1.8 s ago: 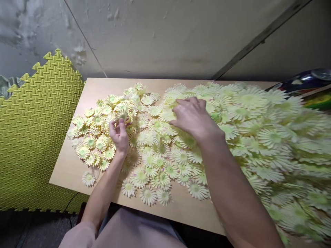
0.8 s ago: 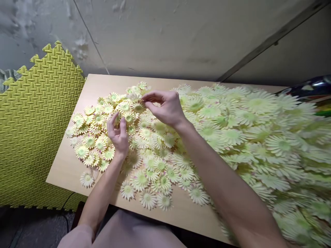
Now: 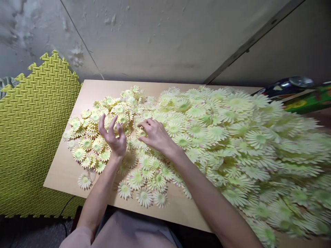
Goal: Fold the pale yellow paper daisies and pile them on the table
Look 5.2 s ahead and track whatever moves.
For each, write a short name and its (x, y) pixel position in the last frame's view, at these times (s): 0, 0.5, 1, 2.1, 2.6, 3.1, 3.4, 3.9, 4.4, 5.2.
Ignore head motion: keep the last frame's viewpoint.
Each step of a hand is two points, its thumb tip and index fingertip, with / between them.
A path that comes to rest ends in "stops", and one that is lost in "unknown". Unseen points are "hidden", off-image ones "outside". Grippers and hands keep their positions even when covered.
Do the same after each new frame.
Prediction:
pale yellow layered paper daisy: (140, 132) (148, 128) (143, 131) (158, 141) (159, 140) (160, 143) (156, 141) (161, 143) (159, 141) (159, 145)
left hand: (121, 125)/(117, 116) (146, 136)/(145, 123) (147, 137)/(140, 121) (157, 155)/(161, 135) (154, 144)/(164, 136) (158, 156)/(162, 135) (155, 146)/(159, 136) (158, 148)/(160, 133) (157, 148)/(159, 136) (158, 152)/(162, 137)
right hand: (140, 136)/(138, 129) (151, 126)/(152, 123) (151, 132)/(150, 128) (159, 143)/(161, 136) (163, 139)/(153, 134) (162, 143)/(159, 138) (164, 140)/(150, 137) (165, 142)/(158, 142) (164, 142)/(155, 148) (163, 139)/(156, 148)

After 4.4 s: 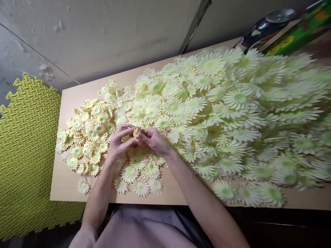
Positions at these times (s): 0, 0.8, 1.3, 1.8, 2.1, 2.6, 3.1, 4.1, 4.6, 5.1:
pale yellow layered paper daisy: (137, 134) (138, 138) (142, 134) (137, 132) (131, 129) (128, 127) (132, 129) (133, 130) stops
left hand: (138, 141)/(136, 128) (140, 145)/(138, 129) (142, 150)/(138, 123) (137, 136)/(134, 125) (129, 130)/(125, 120) (127, 130)/(124, 122) (131, 131)/(130, 124) (132, 131)/(132, 126) stops
right hand: (138, 134)/(136, 141) (138, 131)/(137, 141) (140, 124)/(135, 123) (139, 124)/(129, 126) (135, 134)/(135, 130) (135, 133)/(135, 130) (136, 136)/(137, 127) (136, 135)/(137, 127) (137, 134)/(137, 127) (137, 133)/(139, 130)

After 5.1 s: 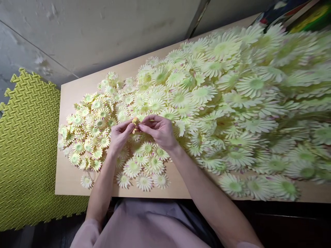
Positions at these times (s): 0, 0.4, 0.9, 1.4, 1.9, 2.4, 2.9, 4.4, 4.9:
left hand: (134, 124)/(135, 120) (132, 123)/(135, 121) (133, 122)/(136, 123) (133, 123)/(136, 125) (134, 123)/(137, 125) (134, 124)/(136, 122) (138, 126)/(139, 121) (126, 122)/(128, 122) (136, 125)/(135, 124)

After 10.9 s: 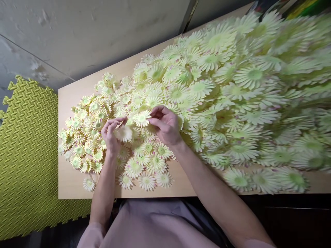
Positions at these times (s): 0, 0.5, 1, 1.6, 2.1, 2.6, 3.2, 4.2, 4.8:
pale yellow layered paper daisy: (142, 118) (138, 120) (137, 123) (136, 122) stops
left hand: (117, 121)/(121, 123) (137, 125)/(137, 124) (136, 125)/(135, 123) (134, 124)/(134, 123) (134, 124)/(134, 123) (133, 124)/(133, 123) (134, 124)/(133, 123) (135, 124)/(135, 122) (132, 123)/(133, 124)
right hand: (146, 120)/(151, 114) (139, 127)/(142, 119) (139, 127)/(140, 122) (138, 127)/(139, 121) (139, 127)/(140, 120) (138, 128)/(139, 120) (138, 127)/(139, 120) (138, 127)/(140, 120) (137, 127)/(141, 123)

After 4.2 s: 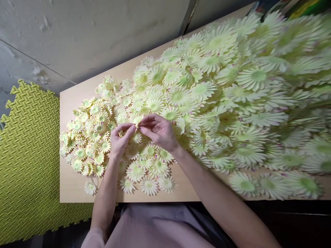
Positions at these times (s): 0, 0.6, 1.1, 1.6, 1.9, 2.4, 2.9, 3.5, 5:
pale yellow layered paper daisy: (137, 125) (136, 124) (136, 124) (142, 123) (140, 130) (137, 123) (145, 115) (138, 127) (134, 127)
left hand: (136, 127)/(136, 125) (133, 126)/(134, 127) (130, 125)/(130, 129) (120, 123)/(121, 124) (132, 126)/(132, 126) (134, 128)/(133, 128) (126, 126)/(122, 119) (138, 130)/(137, 125) (131, 125)/(133, 129)
right hand: (139, 130)/(141, 123) (138, 130)/(142, 126) (140, 132)/(144, 126) (150, 125)/(151, 122) (145, 129)/(143, 136) (138, 129)/(140, 132) (155, 116)/(152, 124) (142, 130)/(139, 127) (137, 131)/(139, 123)

